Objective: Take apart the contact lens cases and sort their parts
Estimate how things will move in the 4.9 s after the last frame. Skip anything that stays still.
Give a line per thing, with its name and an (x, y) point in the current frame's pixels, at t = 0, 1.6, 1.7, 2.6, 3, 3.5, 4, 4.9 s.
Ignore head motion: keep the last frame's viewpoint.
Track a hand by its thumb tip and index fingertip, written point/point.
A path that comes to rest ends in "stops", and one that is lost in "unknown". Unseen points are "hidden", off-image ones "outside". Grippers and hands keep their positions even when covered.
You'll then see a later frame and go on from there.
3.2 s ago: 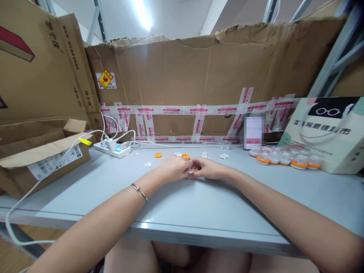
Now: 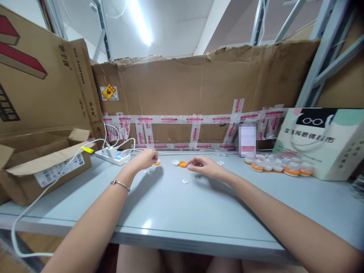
orange case ring: (258, 168) (258, 168) (258, 168) (235, 176) (223, 180) (187, 182) (187, 185) (185, 185)
clear plastic case cup: (258, 162) (258, 162) (258, 162) (236, 169) (223, 173) (188, 176) stops
white round case base: (258, 171) (258, 171) (258, 171) (235, 179) (223, 183) (187, 185) (186, 187) (185, 189)
left hand: (155, 160)/(157, 162) (145, 153)/(147, 153) (138, 154)/(140, 154) (130, 160)/(135, 158) (141, 157)/(141, 156) (185, 195)/(181, 183) (191, 192)/(188, 184) (189, 195)/(186, 185)
right hand: (188, 168)/(188, 166) (245, 152)/(252, 150) (246, 154)/(252, 153) unknown

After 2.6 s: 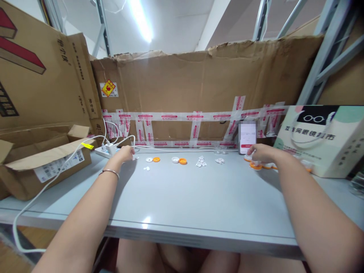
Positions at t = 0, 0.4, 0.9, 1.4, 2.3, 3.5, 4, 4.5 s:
orange case ring: (234, 172) (223, 176) (186, 178) (186, 181) stops
clear plastic case cup: (235, 166) (223, 169) (187, 171) (187, 172) (189, 169) (232, 152) (225, 154) (225, 154)
white round case base: (234, 175) (223, 179) (186, 181) (186, 182) (185, 185) stops
left hand: (130, 157)/(134, 155) (141, 154)/(140, 153) (185, 190)/(180, 179) (190, 187)/(187, 180) (188, 190)/(185, 181) (186, 190)/(182, 180) (186, 191)/(181, 180) (187, 191)/(186, 181)

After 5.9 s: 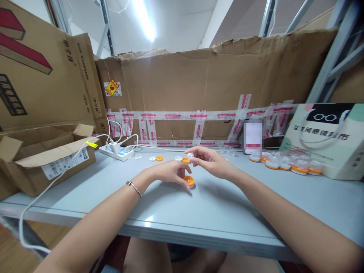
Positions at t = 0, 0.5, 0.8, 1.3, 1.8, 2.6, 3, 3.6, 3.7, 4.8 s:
white lens holder stem: (191, 155) (190, 154) (188, 153) (189, 161) (191, 160) (180, 162) (180, 163) (190, 162) stops
small white lens basket lid: hidden hidden hidden (191, 160) (193, 160) (208, 162) (208, 164) hidden hidden hidden
left hand: (190, 190)/(191, 175) (191, 158)/(194, 154) (190, 157)/(191, 153) (189, 163)/(189, 163) (191, 163)/(191, 162) (188, 161)/(191, 161) (188, 161)/(192, 162) (189, 162)/(192, 165) (188, 162)/(193, 163) (187, 162)/(188, 163)
right hand: (191, 159)/(186, 155) (191, 157)/(196, 150) (190, 155)/(188, 156) (190, 161)/(187, 165) (190, 160)/(189, 163) (208, 160)/(209, 160) (210, 164)/(210, 163) (191, 167)/(188, 166) (190, 167)/(185, 164) (188, 158)/(187, 165)

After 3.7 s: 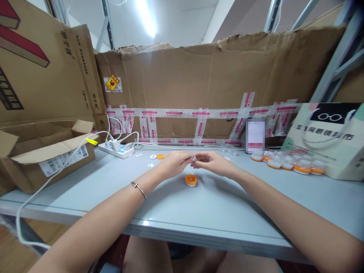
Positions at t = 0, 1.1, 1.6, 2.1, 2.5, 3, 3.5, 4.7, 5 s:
white lens holder stem: (193, 159) (192, 159) (193, 160) (194, 161) (194, 161) (194, 159) (195, 158) (193, 158) (184, 158)
right hand: (193, 165)/(188, 163) (192, 156)/(190, 163) (193, 160)/(190, 165) (195, 161)/(191, 167) (193, 160)/(191, 165) stops

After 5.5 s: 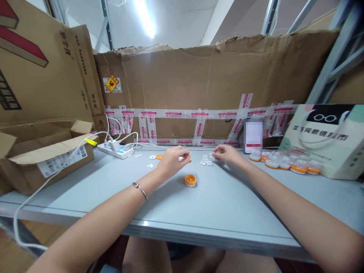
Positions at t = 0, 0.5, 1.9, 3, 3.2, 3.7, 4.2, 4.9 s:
orange case ring: (191, 180) (191, 180) (191, 180) (192, 177) (191, 176) (193, 165) (190, 162) (189, 161)
white lens holder stem: (181, 159) (180, 157) (226, 159) stops
left hand: (189, 156)/(192, 157) (188, 153)/(191, 154) (192, 157)/(193, 160) (193, 186)/(189, 180) stops
right hand: (211, 155)/(214, 153) (207, 155)/(208, 154) (226, 159)/(231, 161) (195, 184)/(195, 178) (195, 183)/(194, 178) (193, 170)/(195, 169) (188, 166)/(195, 165) (193, 179)/(193, 177)

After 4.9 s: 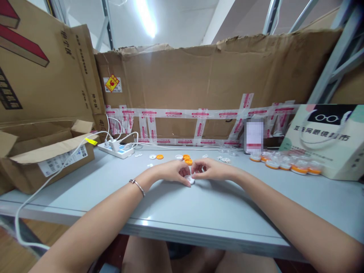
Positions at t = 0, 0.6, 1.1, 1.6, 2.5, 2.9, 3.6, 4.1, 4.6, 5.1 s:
left hand: (191, 187)/(189, 178) (191, 182)/(187, 176) (189, 183)/(185, 178) (189, 183)/(185, 180) (186, 181)/(184, 179) (156, 166)/(156, 167) (178, 169)/(179, 171) (187, 178)/(189, 178) (185, 177)/(190, 180) (184, 175)/(188, 179)
right hand: (193, 179)/(193, 177) (189, 187)/(191, 178) (187, 187)/(194, 179) (187, 188)/(193, 178) (186, 186)/(192, 178) (186, 187)/(193, 179) (186, 186)/(193, 179) (186, 185)/(193, 178) (186, 184)/(191, 177) (186, 182)/(188, 177)

